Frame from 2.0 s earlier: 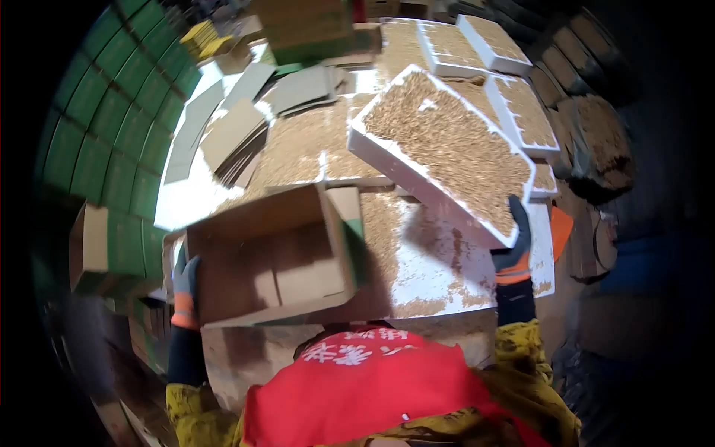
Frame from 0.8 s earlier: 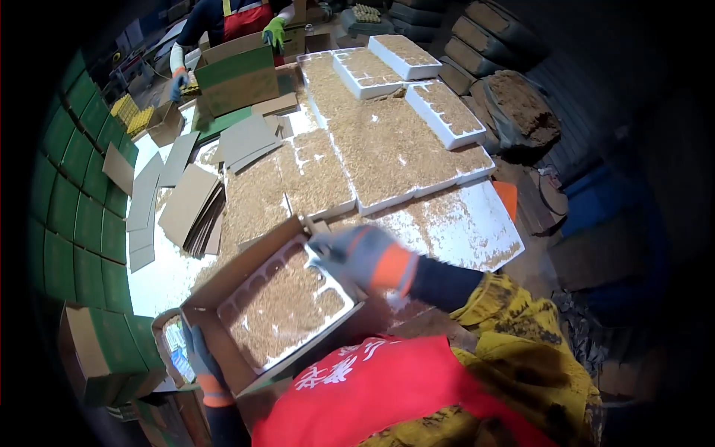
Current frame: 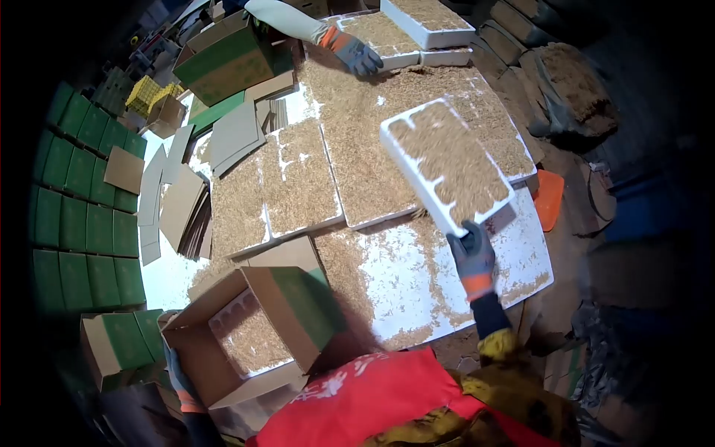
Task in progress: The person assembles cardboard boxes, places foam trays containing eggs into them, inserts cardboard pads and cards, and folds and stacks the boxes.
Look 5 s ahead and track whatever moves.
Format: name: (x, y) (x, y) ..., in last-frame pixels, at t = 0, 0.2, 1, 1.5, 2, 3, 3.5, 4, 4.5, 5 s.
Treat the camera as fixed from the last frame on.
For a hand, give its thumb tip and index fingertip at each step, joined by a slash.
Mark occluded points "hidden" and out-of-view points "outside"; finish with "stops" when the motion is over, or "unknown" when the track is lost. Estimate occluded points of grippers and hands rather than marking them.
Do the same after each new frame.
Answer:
green and brown cardboard box: (251, 333) (247, 332) (214, 360) (249, 323) (251, 330) (251, 330) (243, 336) (253, 328) (265, 312) (76, 317)
foam egg tray with husks: (449, 164) (441, 175) (208, 364) (251, 330) (269, 330) (269, 330) (269, 330) hidden hidden hidden
small printed card: hidden hidden hidden hidden (179, 357) (180, 387) hidden hidden hidden hidden
brown cardboard pad: (181, 206) (181, 206) (181, 206) (181, 206) (181, 209) (158, 238) (250, 337) (261, 324) (293, 297) (70, 283)
left hand: (175, 354)/(171, 340) (176, 351)/(171, 336) (166, 360)/(164, 338) (170, 357)/(167, 339) (196, 359)/(186, 358) (178, 390)/(169, 377) (176, 379)/(170, 359) (208, 357)/(202, 338) (206, 362)/(211, 345) unknown
right hand: (452, 239)/(466, 222) (464, 242)/(485, 220) (245, 395)/(232, 348) (280, 339)/(287, 326) (181, 233)/(165, 215) (174, 340)/(149, 328) (249, 394)/(234, 377) (254, 346)/(262, 289) (284, 320)/(299, 274) (90, 364)/(84, 339)

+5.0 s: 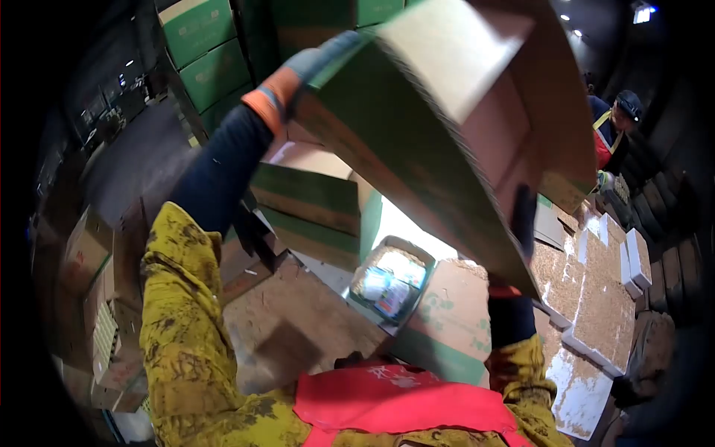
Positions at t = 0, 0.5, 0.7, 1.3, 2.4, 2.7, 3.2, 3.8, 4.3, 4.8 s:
green and brown cardboard box: (447, 140) (341, 125) (337, 133) (324, 126) stops
brown cardboard pad: (497, 140) (345, 86) hidden hidden hidden hidden hidden hidden hidden hidden
green and brown cardboard box: (449, 318) (449, 318) (449, 318) (473, 326) (508, 310) (527, 346) (550, 344) (535, 334) (525, 345) (551, 313)
left hand: (345, 43)/(352, 40) (239, 113)/(250, 113) (245, 142)/(255, 141) (356, 274)/(350, 250) (528, 299)/(518, 277) (521, 316)/(509, 308) (507, 239)/(492, 245) (537, 290)/(527, 303) (510, 302)/(491, 292) (523, 298)/(528, 295)
right hand: (515, 207)/(514, 188) (390, 125)/(396, 117) (392, 142)/(392, 132) (448, 281)/(457, 272) (582, 329)/(583, 318) (566, 332)/(599, 303) (585, 408)/(592, 402) (559, 364)/(581, 338) (590, 351)/(587, 337) (599, 351)/(611, 340)

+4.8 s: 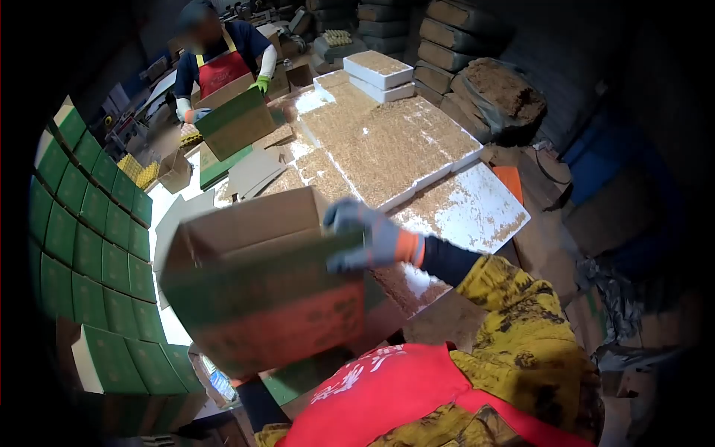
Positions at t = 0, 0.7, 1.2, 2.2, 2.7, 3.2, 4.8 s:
green and brown cardboard box: (268, 285) (288, 335) (285, 333) (241, 355) (292, 318) (291, 323) (294, 328)
foam egg tray with husks: (409, 153) (407, 156) (461, 208) (292, 306) (287, 317) (297, 315) (297, 315)
foam egg tray with husks: (369, 175) (369, 175) (369, 175) (369, 175) (369, 175) (369, 175) (454, 227)
left hand: (213, 338)/(223, 318) (219, 346)/(210, 338) (216, 343)/(209, 337) (218, 337)/(217, 324) (212, 338)/(216, 327) (212, 341)/(213, 333) (221, 340)/(235, 333)
right hand: (336, 265)/(338, 233) (422, 164)/(455, 168) (481, 234)/(503, 225) (337, 271)/(328, 239) (314, 296)/(338, 273) (398, 184)/(414, 181) (479, 254)/(486, 254)

